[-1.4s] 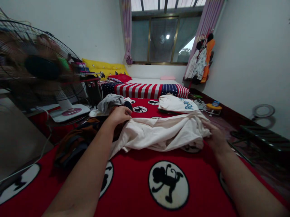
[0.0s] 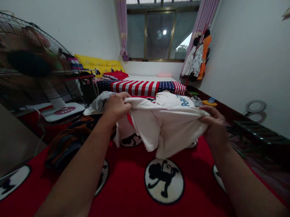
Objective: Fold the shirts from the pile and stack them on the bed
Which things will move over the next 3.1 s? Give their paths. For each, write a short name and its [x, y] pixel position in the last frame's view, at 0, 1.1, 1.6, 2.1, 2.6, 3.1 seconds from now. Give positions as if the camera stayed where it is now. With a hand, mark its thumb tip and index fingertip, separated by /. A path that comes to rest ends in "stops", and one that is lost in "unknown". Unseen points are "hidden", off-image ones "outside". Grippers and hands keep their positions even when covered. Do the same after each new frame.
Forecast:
plain white T-shirt: [163, 124] [164, 150] [161, 151] [160, 126] [159, 127] [155, 129]
left hand: [129, 106]/[133, 102] [130, 118]/[129, 118] [129, 113]/[126, 113] [137, 107]/[136, 106] [139, 129]/[139, 118] [132, 119]/[131, 121]
right hand: [200, 119]/[197, 109] [181, 128]/[181, 129] [176, 135]/[179, 138] [177, 121]/[177, 116] [178, 152]/[174, 144] [193, 135]/[186, 135]

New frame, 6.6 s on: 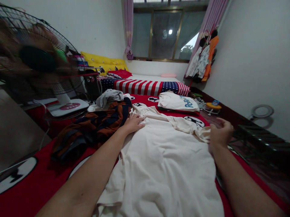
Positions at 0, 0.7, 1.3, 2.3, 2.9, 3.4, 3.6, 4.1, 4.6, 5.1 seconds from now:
plain white T-shirt: [164, 160] [163, 161] [163, 158] [161, 157] [159, 162] [163, 162] [163, 162] [163, 154] [164, 155] [164, 160]
left hand: [144, 125]/[144, 120] [144, 125]/[144, 120] [143, 124]/[143, 119] [133, 124]/[133, 120] [137, 116]/[136, 115] [138, 128]/[137, 127] [134, 121]/[133, 120] [135, 106]/[133, 108] [143, 114]/[144, 104] [119, 144]/[127, 145]
right hand: [213, 124]/[217, 119] [182, 130]/[183, 131] unknown

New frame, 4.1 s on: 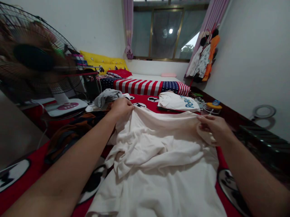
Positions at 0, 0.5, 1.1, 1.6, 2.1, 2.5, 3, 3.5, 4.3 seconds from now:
plain white T-shirt: [162, 157] [163, 158] [163, 164] [167, 165] [167, 169] [170, 165] [171, 161] [168, 155] [164, 157]
left hand: [133, 107]/[132, 108] [142, 115]/[143, 104] [116, 146]/[125, 147] [107, 135]/[109, 139] [112, 159]/[119, 161] [151, 138]/[156, 129] [151, 132]/[153, 125] [147, 114]/[146, 114] [139, 116]/[140, 115]

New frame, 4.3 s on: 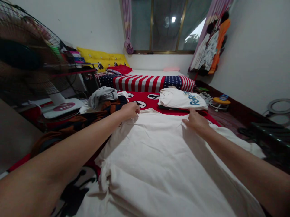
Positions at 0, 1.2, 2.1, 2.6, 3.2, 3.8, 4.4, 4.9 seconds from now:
plain white T-shirt: [165, 163] [178, 162] [169, 169] [166, 171] [162, 165] [166, 166] [171, 168] [172, 169]
left hand: [137, 117]/[138, 114] [143, 111]/[141, 112] [157, 132]/[157, 123] [158, 132]/[157, 123] [120, 122]/[118, 120] [118, 113]/[116, 114] [142, 123]/[141, 122] [134, 156]/[125, 150]
right hand: [182, 121]/[188, 111] [130, 209]/[117, 198] [167, 138]/[166, 127] [171, 138]/[169, 126] [183, 129]/[185, 124] stops

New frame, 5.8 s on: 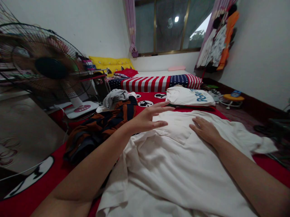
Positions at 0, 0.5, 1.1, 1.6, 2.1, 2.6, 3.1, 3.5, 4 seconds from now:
plain white T-shirt: [181, 160] [182, 161] [174, 153] [165, 145] [169, 149] [177, 156] [182, 148] [182, 144] [181, 140]
left hand: [169, 124]/[174, 110] [138, 147]/[135, 138] [132, 152]/[129, 150] [128, 152]/[126, 150] [116, 162]/[110, 167] [143, 156]/[144, 154] [159, 202]/[165, 207] [159, 127]/[163, 118] [168, 139]/[164, 124]
right hand: [190, 125]/[192, 120] [189, 122]/[187, 123] [154, 110]/[158, 110] [153, 106]/[154, 102] [163, 122]/[167, 121] [166, 100]/[166, 101] [172, 113]/[175, 116] [175, 112]/[178, 115] [181, 109]/[179, 106]

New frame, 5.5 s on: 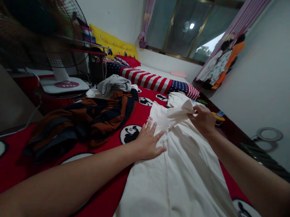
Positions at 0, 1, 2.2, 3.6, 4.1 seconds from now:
plain white T-shirt: [177, 163] [176, 168] [180, 172] [176, 183] [176, 183]
left hand: [166, 149]/[164, 131] [166, 150]/[164, 132] [177, 171]/[174, 150] [141, 186]/[148, 159] [123, 179]/[133, 178]
right hand: [190, 115]/[190, 112] [169, 127]/[169, 120] unknown

